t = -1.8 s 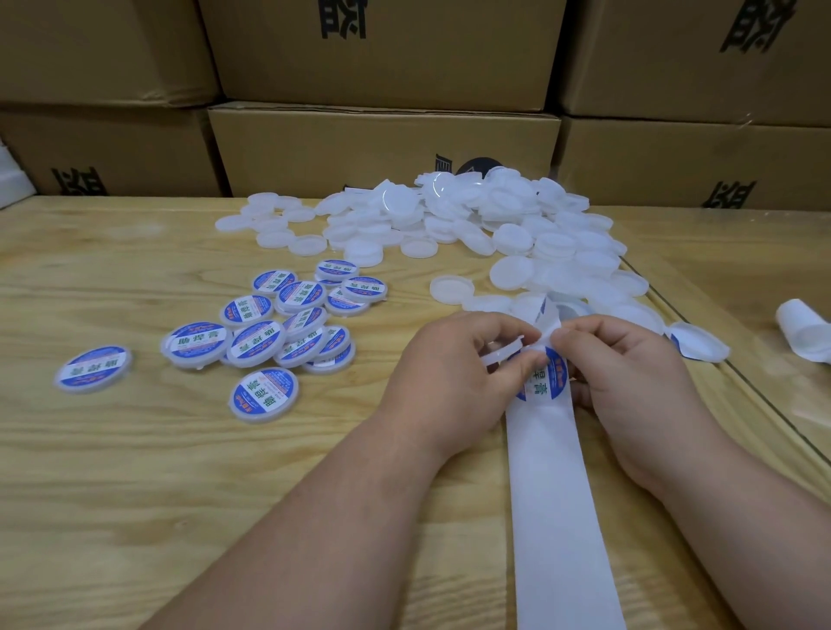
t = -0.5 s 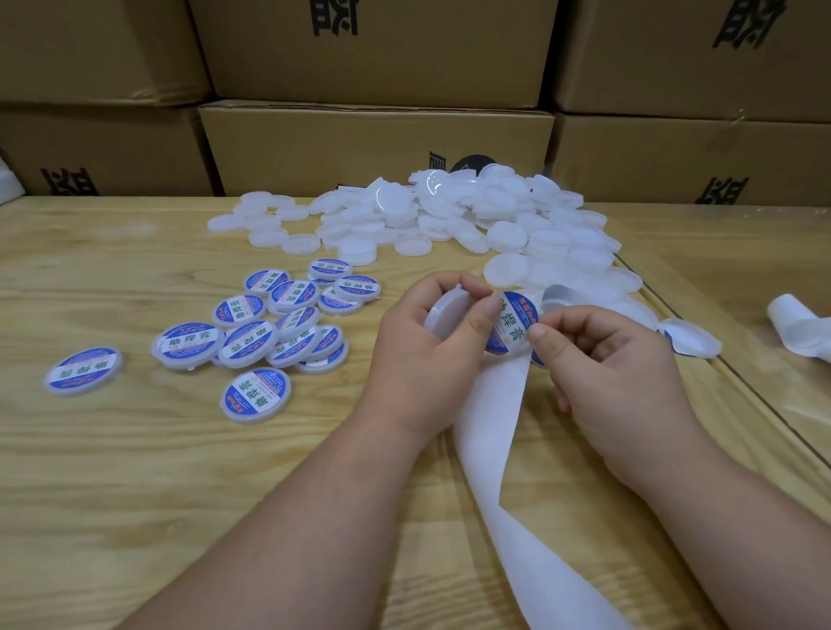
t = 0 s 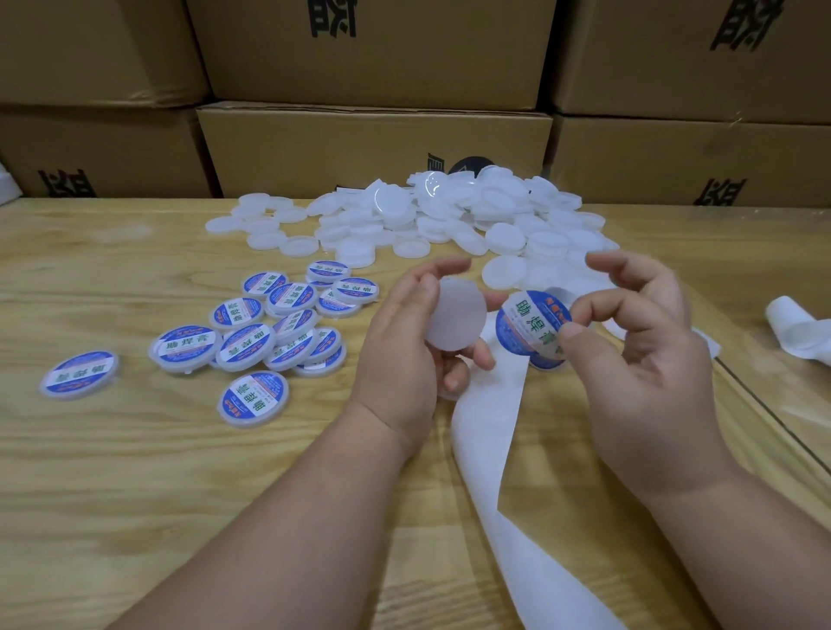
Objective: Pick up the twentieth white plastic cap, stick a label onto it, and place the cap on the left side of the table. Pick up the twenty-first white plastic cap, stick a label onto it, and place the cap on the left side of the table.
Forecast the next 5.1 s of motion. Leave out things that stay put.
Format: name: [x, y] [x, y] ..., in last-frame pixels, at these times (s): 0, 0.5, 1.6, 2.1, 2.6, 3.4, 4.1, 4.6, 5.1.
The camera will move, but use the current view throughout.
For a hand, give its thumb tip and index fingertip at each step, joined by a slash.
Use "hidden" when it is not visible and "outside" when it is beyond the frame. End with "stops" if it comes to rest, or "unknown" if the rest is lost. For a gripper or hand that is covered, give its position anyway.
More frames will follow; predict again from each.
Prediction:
white plastic cap: [453, 313] [480, 338] [467, 319] [393, 301] [344, 293] [375, 336] stops
white plastic cap: hidden hidden hidden [452, 376] [452, 376] [447, 359] [444, 345] [476, 367] [512, 391]
white label backing strip with roll: [486, 435] [486, 435] [486, 435] [499, 428] [494, 427] [539, 427] [547, 425] [550, 435] [561, 433]
round blue label sticker: [538, 325] [486, 340] [468, 323] [395, 301] [343, 292] [375, 335] stops
left hand: [435, 279]/[471, 270] [471, 327]/[517, 309] [483, 344]/[504, 294] [376, 265]/[391, 265] [366, 295]/[287, 275] [483, 363]/[503, 322] [394, 278]/[419, 275] [532, 397]/[570, 329] [528, 413]/[561, 321]
right hand: [563, 332]/[562, 339] [518, 348]/[504, 346] [512, 351]/[497, 327] [547, 335]/[533, 331] [530, 341]/[522, 328] [531, 338]/[562, 350] [551, 359]/[530, 335] [545, 344]/[531, 334] [555, 348]/[537, 332]

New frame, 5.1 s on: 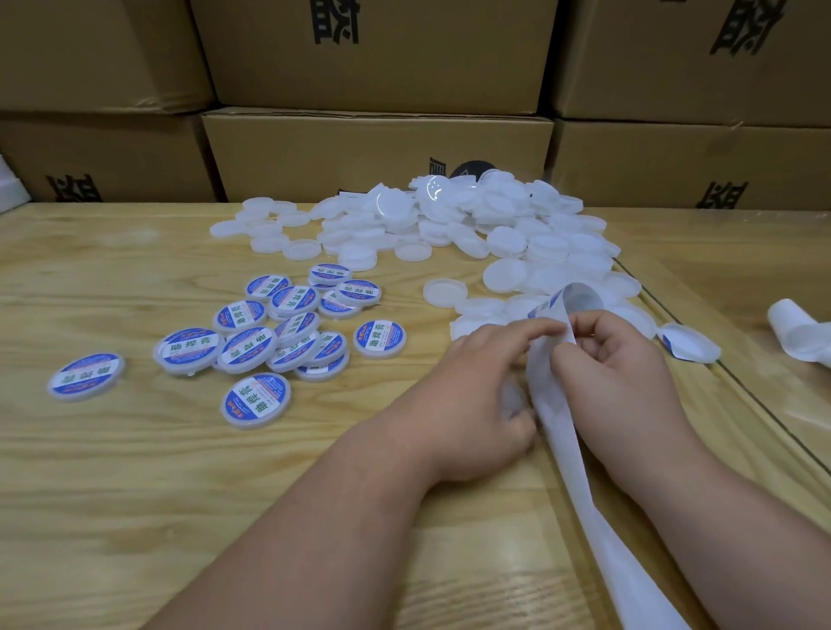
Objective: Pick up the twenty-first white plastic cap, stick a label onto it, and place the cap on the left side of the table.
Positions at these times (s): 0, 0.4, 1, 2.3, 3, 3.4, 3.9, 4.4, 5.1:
white plastic cap: [512, 394] [492, 361] [468, 334] [468, 340] [443, 328] [447, 331] [445, 330] [440, 327] [456, 330]
white label backing strip with roll: [560, 435] [546, 436] [532, 443] [535, 445] [508, 444] stops
round blue label sticker: hidden hidden [530, 320] hidden [504, 324] [510, 329] [506, 332] [505, 325] [488, 330]
left hand: [528, 415]/[561, 323] [518, 374]/[518, 299] [516, 333]/[519, 300] [504, 325]/[516, 321] [474, 311]/[501, 297] [480, 317]/[503, 305] [483, 317]/[504, 307] [478, 313]/[498, 304] [443, 300]/[488, 293]
right hand: [555, 350]/[537, 334] [557, 359]/[534, 342] [537, 383]/[528, 393] [526, 357]/[509, 348] [530, 339]/[530, 322] [527, 337]/[526, 317] [528, 343]/[520, 330] [523, 352]/[528, 348] [509, 343]/[513, 358]

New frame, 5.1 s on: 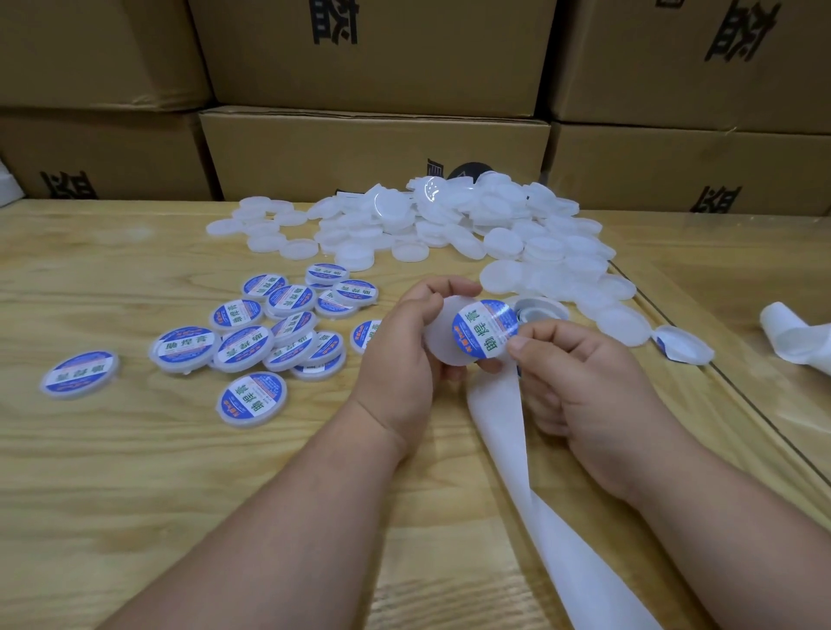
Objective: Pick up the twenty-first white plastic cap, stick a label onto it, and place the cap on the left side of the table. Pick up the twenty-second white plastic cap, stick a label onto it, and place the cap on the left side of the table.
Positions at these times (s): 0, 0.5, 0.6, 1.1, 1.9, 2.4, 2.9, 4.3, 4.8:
white plastic cap: [453, 330] [471, 336] [471, 336] [472, 336] [413, 317] [372, 301] [368, 334] stops
white label backing strip with roll: [504, 442] [504, 442] [504, 442] [504, 442] [504, 442] [503, 438] [510, 437] [536, 439] [541, 440]
round blue label sticker: [486, 330] [474, 340] [474, 340] [474, 337] [414, 317] [372, 300] [368, 331] stops
left hand: [441, 300]/[486, 293] [470, 322]/[501, 300] [470, 323]/[501, 298] [460, 345]/[492, 305] [412, 308]/[411, 274] [376, 296]/[310, 260] [461, 324]/[482, 287] [521, 335]/[520, 324] [513, 331]/[514, 318]
right hand: [506, 344]/[509, 358] [498, 352]/[488, 366] [498, 350]/[489, 366] [500, 343]/[488, 368] [527, 348]/[508, 347] [521, 348]/[503, 351] [507, 341]/[503, 356] [509, 344]/[501, 344] [517, 358]/[497, 343]

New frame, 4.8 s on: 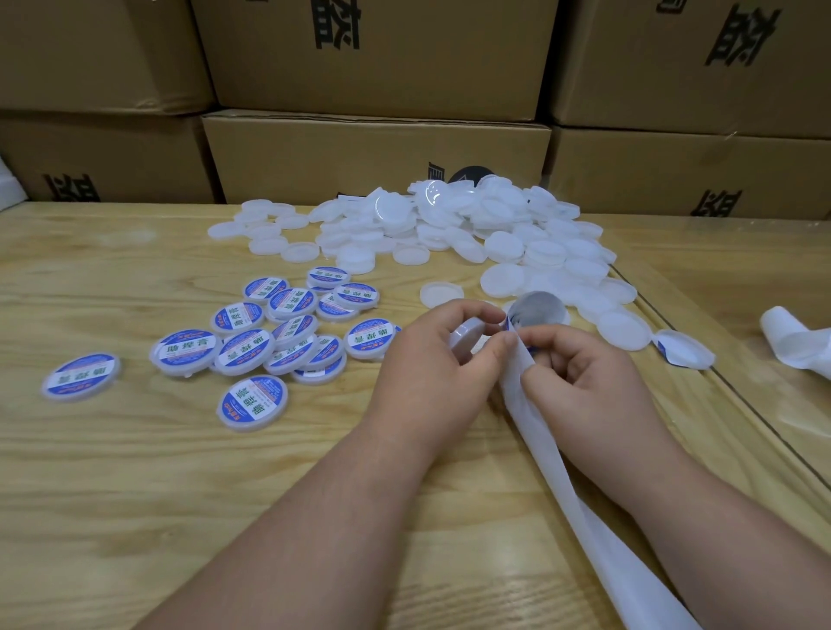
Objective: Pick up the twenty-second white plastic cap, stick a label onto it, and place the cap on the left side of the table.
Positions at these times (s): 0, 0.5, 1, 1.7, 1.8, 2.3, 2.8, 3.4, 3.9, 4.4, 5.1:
white plastic cap: [467, 336] [469, 338] [408, 315] [447, 328] [443, 326] [454, 333] [469, 335] [462, 331] [414, 313] [374, 306] [344, 319]
white plastic cap: hidden hidden hidden hidden hidden hidden hidden hidden [470, 336] [470, 336] [488, 342]
round blue label sticker: hidden hidden [456, 312] [500, 339] [501, 330] [490, 337] [473, 337] [466, 332] [415, 312] [374, 305] [344, 316]
left hand: [514, 334]/[514, 322] [497, 334]/[508, 325] [430, 317]/[441, 301] [466, 337]/[491, 318] [462, 334]/[487, 315] [436, 301]/[479, 297] [461, 325]/[490, 302] [465, 347]/[486, 302] [451, 300]/[432, 287] [401, 316]/[358, 267] [472, 361]/[498, 322]
right hand: [517, 361]/[497, 346] [519, 364]/[500, 347] [530, 368]/[508, 346] [521, 351]/[513, 341] [523, 347]/[521, 337] [518, 346]/[508, 354] [505, 350]/[482, 346] [503, 354]/[480, 345] [506, 360]/[488, 323] [501, 364]/[488, 346] [497, 362]/[487, 362]

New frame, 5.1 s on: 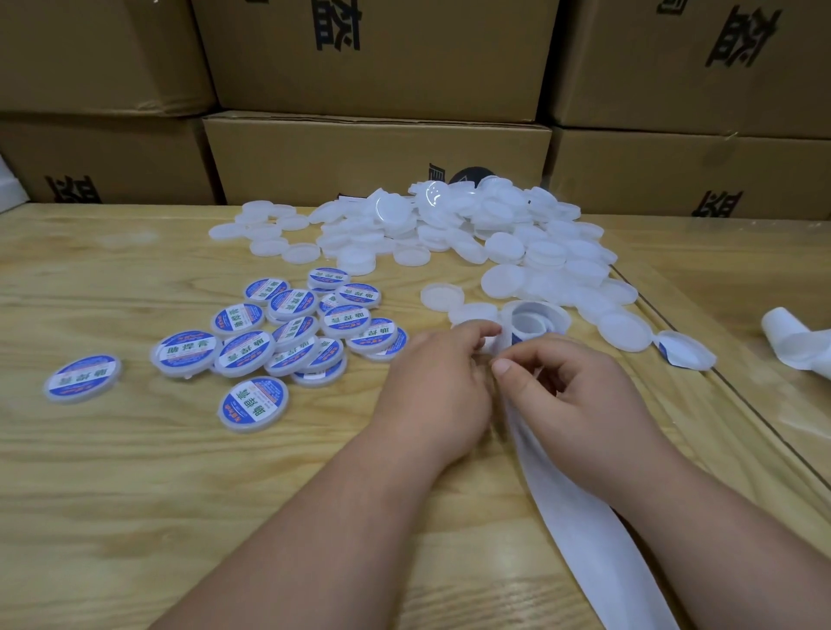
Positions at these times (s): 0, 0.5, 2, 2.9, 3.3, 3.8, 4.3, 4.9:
white plastic cap: [488, 344] [482, 361] [471, 347] [434, 332] [439, 335] [447, 339] [451, 344] [457, 343]
round blue label sticker: hidden hidden hidden [485, 334] [492, 334] [503, 341] [474, 352] [471, 341]
left hand: [473, 362]/[498, 324] [494, 367]/[478, 374] [516, 342]/[512, 328] [452, 338]/[488, 328] [466, 322]/[493, 318] [436, 297]/[459, 306] [432, 328]/[474, 312] [452, 337]/[479, 312]
right hand: [498, 364]/[487, 363] [504, 366]/[521, 337] [507, 357]/[496, 347] [530, 351]/[528, 323] [513, 351]/[514, 350] [528, 350]/[526, 355] [506, 358]/[490, 360] [523, 357]/[487, 351]

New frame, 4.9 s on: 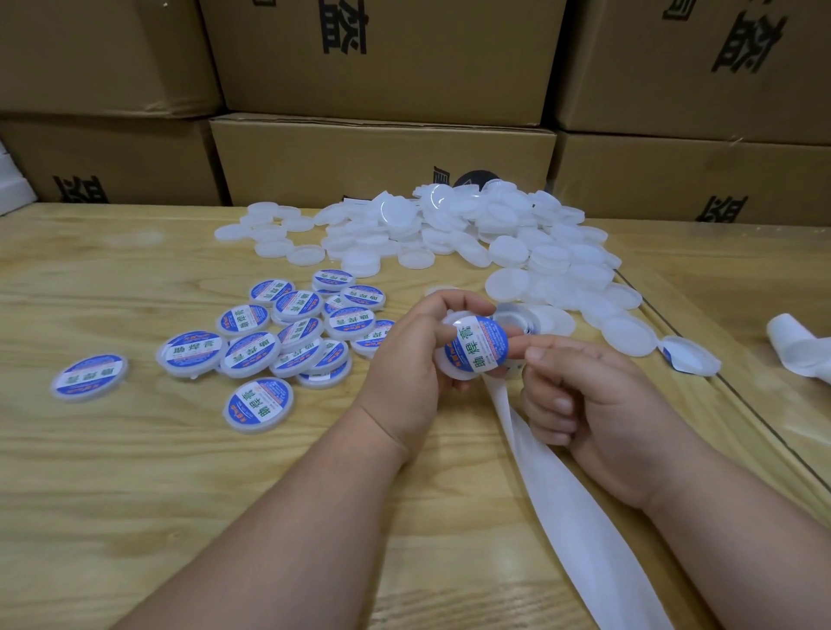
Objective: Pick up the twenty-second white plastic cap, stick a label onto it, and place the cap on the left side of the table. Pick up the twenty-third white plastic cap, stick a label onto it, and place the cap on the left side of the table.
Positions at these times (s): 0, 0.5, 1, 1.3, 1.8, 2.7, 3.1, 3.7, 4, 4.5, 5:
white plastic cap: [462, 346] [464, 345] [466, 345] [464, 341] [442, 324] [367, 305] [364, 315] [359, 330] stops
white plastic cap: hidden hidden hidden hidden hidden [468, 323] [468, 323] [473, 329] [474, 344] [476, 368] [467, 349]
round blue label sticker: [476, 344] [472, 345] [469, 346] [466, 343] [444, 322] [368, 303] [364, 313] [359, 329] stops
left hand: [457, 339]/[485, 315] [458, 334]/[487, 315] [458, 341]/[484, 316] [469, 357]/[487, 317] [464, 332]/[459, 300] [384, 317]/[313, 264] [396, 299]/[362, 244] [487, 368]/[475, 304] [480, 361]/[487, 341] [482, 358]/[460, 322] [488, 351]/[469, 327]
right hand: [529, 361]/[492, 354] [528, 359]/[488, 358] [521, 356]/[487, 361] [518, 362]/[481, 358] [515, 370]/[476, 338] [518, 370]/[496, 366] [497, 380]/[477, 368] [502, 365]/[501, 399] [505, 362]/[556, 405] [518, 383]/[508, 349] [513, 361]/[501, 349]

